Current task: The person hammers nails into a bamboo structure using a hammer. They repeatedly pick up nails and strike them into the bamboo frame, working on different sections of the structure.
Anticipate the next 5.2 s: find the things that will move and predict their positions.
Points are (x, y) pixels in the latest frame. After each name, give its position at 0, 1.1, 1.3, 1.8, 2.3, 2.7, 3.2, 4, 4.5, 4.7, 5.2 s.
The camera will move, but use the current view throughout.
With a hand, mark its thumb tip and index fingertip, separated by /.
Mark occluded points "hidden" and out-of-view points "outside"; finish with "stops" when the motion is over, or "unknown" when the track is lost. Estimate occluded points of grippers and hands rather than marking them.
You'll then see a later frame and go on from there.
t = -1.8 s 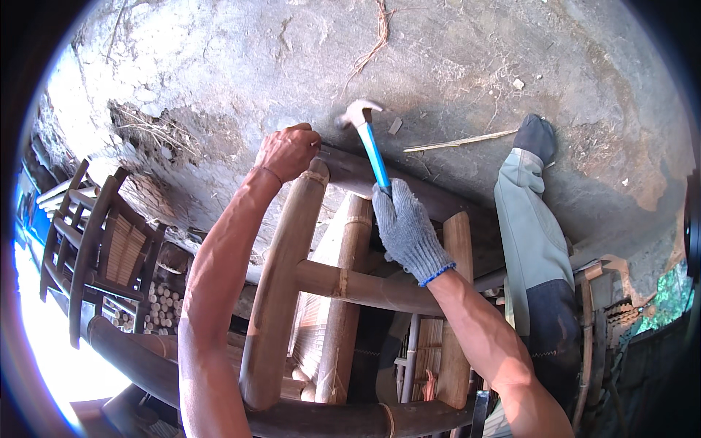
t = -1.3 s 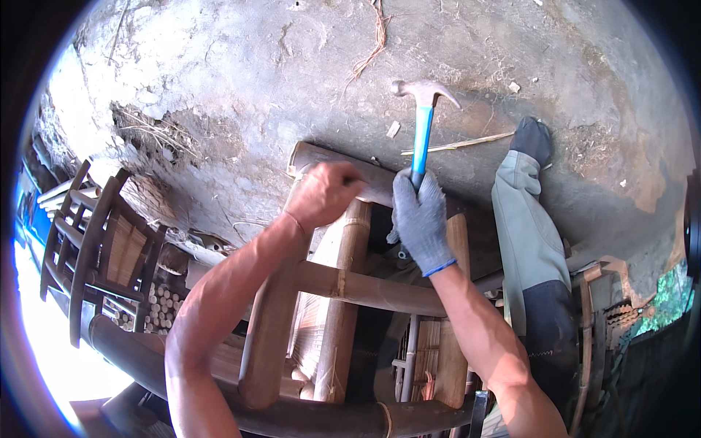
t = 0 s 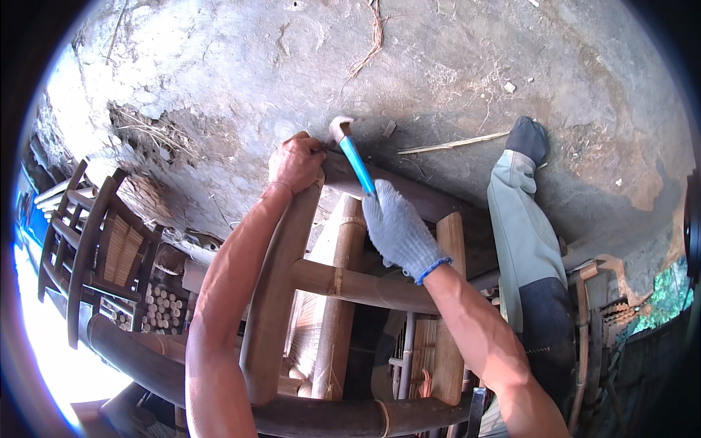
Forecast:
claw hammer with blue handle: (354, 158) (391, 122) (365, 164) (352, 165) (471, 142) (578, 359) (579, 425) (384, 418) (315, 427) (296, 430) (349, 403)
small thin nail: hidden hidden hidden hidden hidden hidden hidden (231, 394) (243, 384) (243, 386) (266, 411)
left hand: (323, 155)/(321, 150) (322, 192)/(283, 204) (322, 190)/(284, 202) (323, 190)/(286, 198) (400, 147)/(416, 174) (567, 425)/(561, 329) outside (224, 398)/(225, 389) (231, 384)/(229, 376) (231, 385)/(229, 377) (253, 408)/(255, 404)
right hand: (368, 200)/(373, 184) (381, 177)/(388, 189) (373, 200)/(386, 211) (368, 187)/(381, 199) (445, 223)/(446, 203) (515, 429)/(521, 403) outside outside/(388, 437) outside/(347, 437) outside/(339, 426) outside/(375, 412)

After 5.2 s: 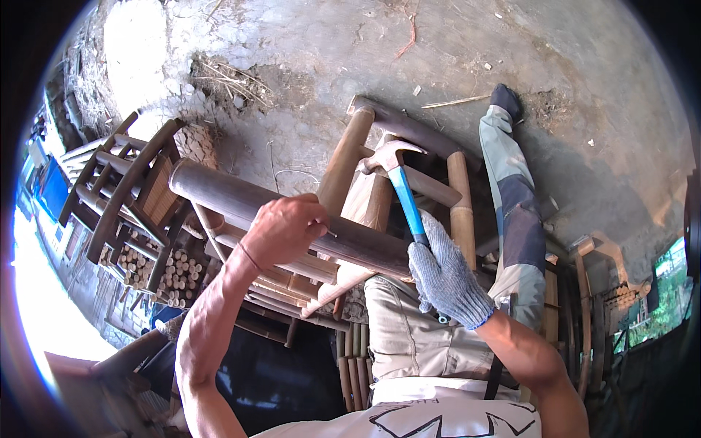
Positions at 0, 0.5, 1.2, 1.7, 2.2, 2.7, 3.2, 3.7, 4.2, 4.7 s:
claw hammer with blue handle: (403, 194) (387, 199) (427, 169) (408, 188) (415, 188) (395, 201) (382, 214) (439, 170) (395, 181) (378, 196)
small thin nail: (329, 232) (310, 208) (314, 202) (326, 213) (324, 208) (325, 213) (325, 213) (321, 210) (318, 202) (318, 202)
left hand: (320, 227)/(321, 224) (306, 208)/(306, 205) (310, 205)/(309, 200) (314, 210)/(314, 207) (317, 207)/(315, 206) (315, 214)/(316, 209) (314, 215)/(313, 211) (317, 211)/(315, 203) (318, 208)/(316, 205) (313, 198)/(310, 196)
right hand: (416, 247)/(418, 220) (404, 255)/(407, 223) (428, 234)/(429, 208) (404, 257)/(410, 225) (419, 248)/(418, 225) (407, 256)/(407, 228) (405, 260)/(401, 247) (436, 231)/(431, 210) (411, 243)/(407, 220) (409, 255)/(413, 232)

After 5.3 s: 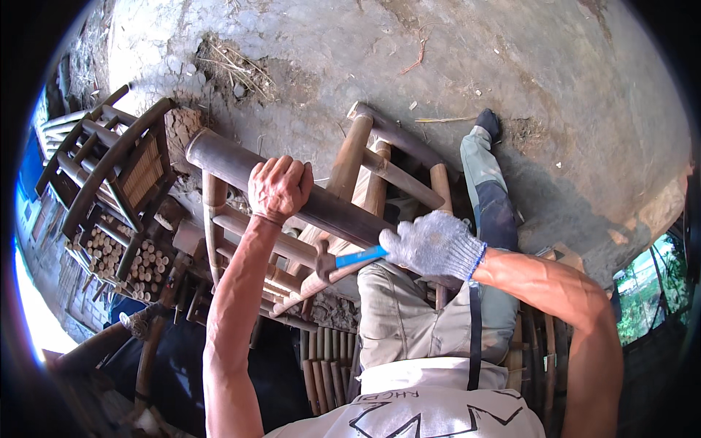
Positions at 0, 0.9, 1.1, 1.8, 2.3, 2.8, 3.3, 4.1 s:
claw hammer with blue handle: (357, 258) (370, 245) (406, 188) (392, 178) (444, 160) (420, 154) (481, 199) (492, 189)
left hand: (308, 164)/(295, 177) (306, 165)/(296, 178) (307, 163)/(295, 177) (308, 166)/(298, 178) (308, 161)/(298, 174) (311, 162)/(298, 170) (464, 209)/(469, 210) (459, 242)/(458, 232)
right hand: (394, 254)/(404, 243) (407, 254)/(418, 239) (419, 232)/(415, 225) (408, 216)/(412, 229) (417, 209)/(417, 224) (419, 201)/(424, 215) (468, 247)/(472, 235) (467, 228)/(462, 229)

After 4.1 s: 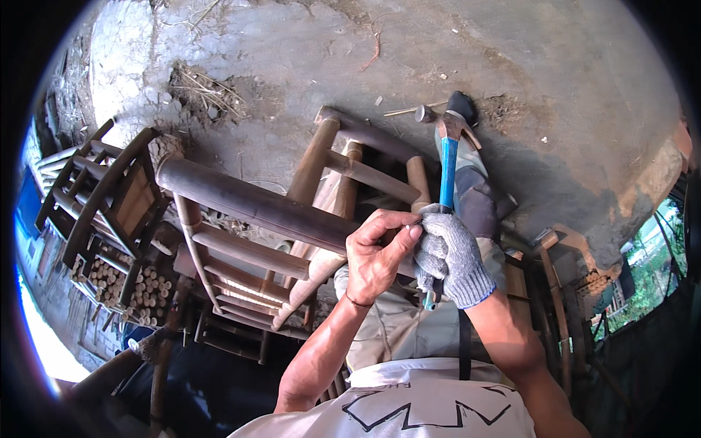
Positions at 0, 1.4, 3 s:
claw hammer with blue handle: (449, 166) (353, 183) (359, 182)
small thin nail: (417, 222) (303, 199) hidden
left hand: (418, 230)/(416, 219) (301, 200)/(297, 197) (285, 172)/(277, 185)
right hand: (426, 214)/(421, 216) (374, 217)/(373, 189) (367, 226)/(379, 239)

